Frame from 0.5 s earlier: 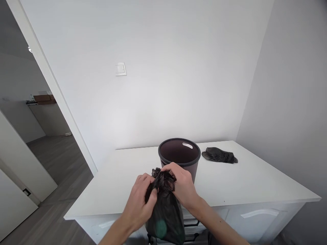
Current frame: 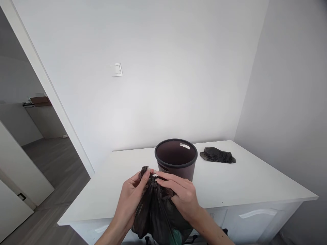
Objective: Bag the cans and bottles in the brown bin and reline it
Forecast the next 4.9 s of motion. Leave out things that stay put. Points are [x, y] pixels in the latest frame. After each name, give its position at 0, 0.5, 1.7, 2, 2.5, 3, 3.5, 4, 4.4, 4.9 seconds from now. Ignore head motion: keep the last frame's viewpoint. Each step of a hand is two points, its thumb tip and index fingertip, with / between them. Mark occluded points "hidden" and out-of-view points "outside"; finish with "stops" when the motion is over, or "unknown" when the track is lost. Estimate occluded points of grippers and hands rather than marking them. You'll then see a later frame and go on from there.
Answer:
black trash bag filled with bottles and cans: [159, 214] [159, 218] [252, 165] [244, 166] stops
left hand: [152, 170]/[156, 171] [144, 180]/[148, 184] [143, 186]/[141, 192] [142, 186]/[141, 193] [143, 185]/[141, 191] [142, 186]/[140, 192] [141, 190]/[139, 196] [141, 188]/[139, 195] [143, 186]/[141, 193] [144, 186]/[141, 192]
right hand: [167, 183]/[155, 184] [178, 204]/[178, 199] [235, 162]/[236, 164] [224, 170]/[229, 169] [201, 178]/[199, 181] [202, 178]/[202, 185] [199, 180]/[204, 189] [198, 179]/[196, 176] [199, 166]/[199, 162] [198, 160]/[201, 156]

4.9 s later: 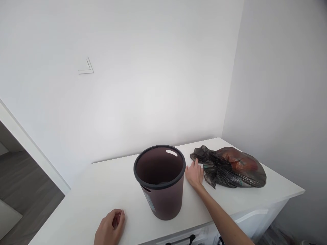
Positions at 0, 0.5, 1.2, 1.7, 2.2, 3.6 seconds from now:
empty black bin liner: [200, 154] [196, 158] outside hidden outside outside
left hand: [125, 213]/[123, 221] [123, 214]/[121, 222] outside outside outside outside
right hand: [189, 166]/[193, 161] [188, 175]/[188, 168] outside unknown

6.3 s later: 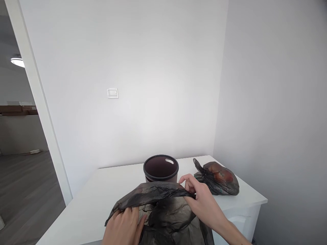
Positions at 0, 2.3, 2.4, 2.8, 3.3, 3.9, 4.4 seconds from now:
empty black bin liner: [162, 212] [161, 176] [163, 178] [164, 174] [164, 179] [164, 180] [188, 154]
left hand: [138, 213]/[135, 218] [146, 168]/[145, 165] [151, 172]/[153, 166] [158, 162]/[155, 155] [147, 158]/[154, 162] [149, 197]/[146, 180] [142, 214]/[146, 199]

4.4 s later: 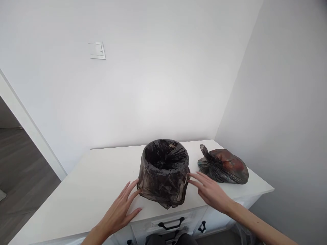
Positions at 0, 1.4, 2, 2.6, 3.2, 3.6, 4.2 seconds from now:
black trash bag filled with bottles and cans: [225, 167] [225, 167] [227, 165] [211, 168] [200, 169] [219, 167] [222, 166]
left hand: [138, 208]/[143, 191] [124, 193]/[124, 184] [124, 194]/[125, 185] [124, 195]/[124, 186] [123, 196]/[124, 188] [124, 196]/[124, 187] [126, 194]/[125, 185]
right hand: [202, 187]/[188, 182] [211, 153]/[205, 150] [212, 169]/[212, 160] [203, 177]/[203, 177] [189, 182]/[189, 176] [209, 178]/[210, 175] [199, 184]/[201, 190]

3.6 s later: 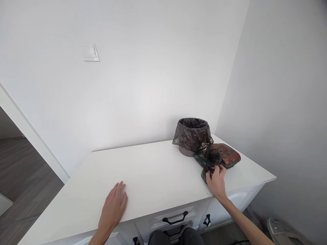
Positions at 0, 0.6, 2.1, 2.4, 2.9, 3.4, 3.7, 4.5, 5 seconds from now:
black trash bag filled with bottles and cans: [219, 159] [221, 157] [221, 157] [221, 157] [221, 157] [220, 157] [220, 157] [181, 177] [167, 179]
left hand: [125, 194]/[125, 186] [127, 191]/[126, 183] [125, 191]/[125, 184] [124, 193]/[125, 185] [124, 193]/[124, 186] [124, 193]/[125, 185] [124, 193]/[125, 186] [150, 199]/[151, 190] [158, 195]/[159, 197]
right hand: [209, 171]/[210, 168] [199, 177]/[202, 182] [200, 176]/[203, 181] [200, 177]/[202, 182] [199, 176]/[202, 182] [211, 168]/[213, 171] [207, 166]/[210, 169] [174, 193]/[173, 190] [169, 196]/[172, 201]

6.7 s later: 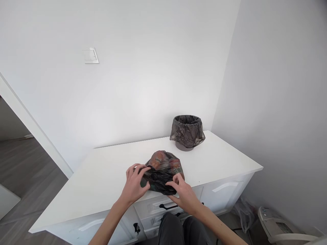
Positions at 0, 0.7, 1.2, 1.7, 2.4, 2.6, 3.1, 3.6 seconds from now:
black trash bag filled with bottles and cans: [162, 172] [160, 176] [159, 177] [156, 176] [158, 177] [153, 179] stops
clear plastic bottle with teal cap: hidden [153, 186] [153, 186] [155, 183] [142, 185] [96, 175] [83, 172] [85, 171]
left hand: [147, 180]/[150, 170] [133, 180]/[127, 171] [138, 191]/[139, 186] [156, 192]/[159, 188] [130, 187]/[129, 180] [86, 175]/[82, 174] [80, 160]/[77, 163] unknown
right hand: [171, 195]/[167, 187] [173, 209]/[162, 198] [166, 197]/[155, 183] [167, 191]/[154, 173] [163, 186]/[155, 166] [161, 186]/[153, 168] [160, 185]/[152, 175] [161, 184]/[150, 175]

